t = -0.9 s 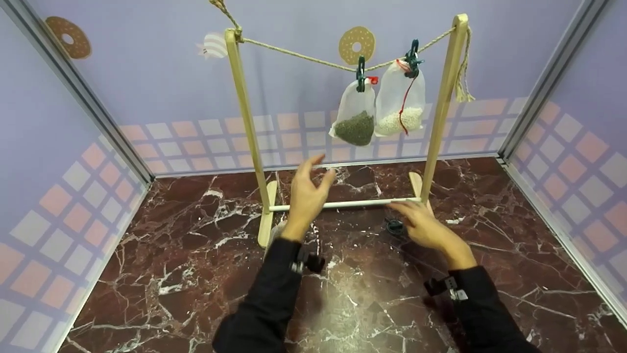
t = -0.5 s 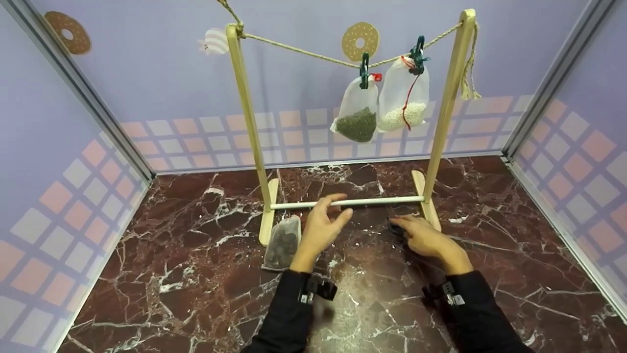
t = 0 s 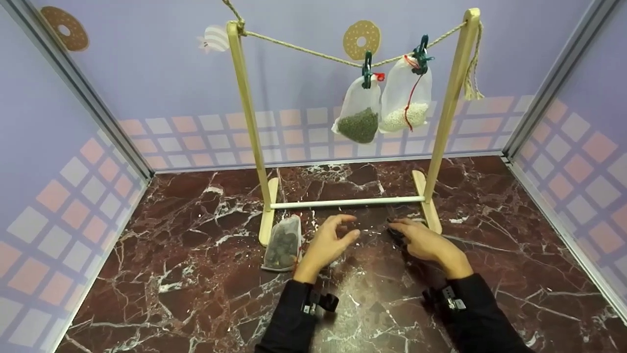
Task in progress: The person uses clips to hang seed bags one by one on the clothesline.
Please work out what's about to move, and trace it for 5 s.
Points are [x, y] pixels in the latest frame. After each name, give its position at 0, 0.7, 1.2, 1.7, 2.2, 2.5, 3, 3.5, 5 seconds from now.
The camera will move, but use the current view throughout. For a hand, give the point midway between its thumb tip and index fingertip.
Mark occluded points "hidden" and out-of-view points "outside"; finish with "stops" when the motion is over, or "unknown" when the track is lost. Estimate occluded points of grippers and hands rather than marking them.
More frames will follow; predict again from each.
dark green clip: [396, 236] [375, 249] [375, 251] [365, 241] [359, 236] [358, 236] [358, 236] [356, 234] [359, 227]
left hand: [354, 221] [357, 230] [360, 239] [358, 236] [358, 231] [358, 232] [357, 231] [356, 230] [356, 224]
right hand: [394, 227] [377, 232] [375, 245] [369, 235] [364, 231] [363, 232] [363, 232] [362, 230] [366, 225]

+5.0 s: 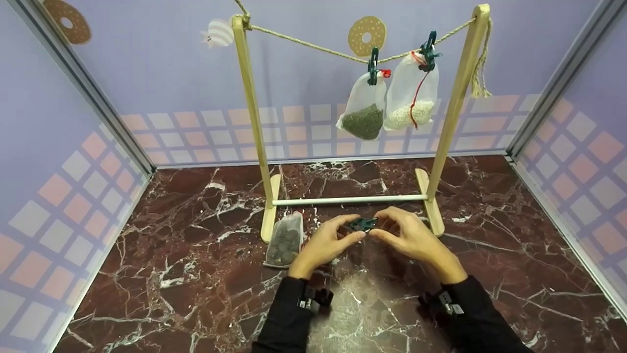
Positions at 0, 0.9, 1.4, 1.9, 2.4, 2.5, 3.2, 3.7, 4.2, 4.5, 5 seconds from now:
mesh bag of dark seeds: [285, 241] [285, 241] [285, 241] [289, 241] [292, 243] [292, 243] [294, 242] [296, 232] [298, 219] stops
left hand: [359, 222] [352, 219] [323, 205] [283, 212] [284, 220] [285, 220] [287, 222] [287, 209] [282, 201] stops

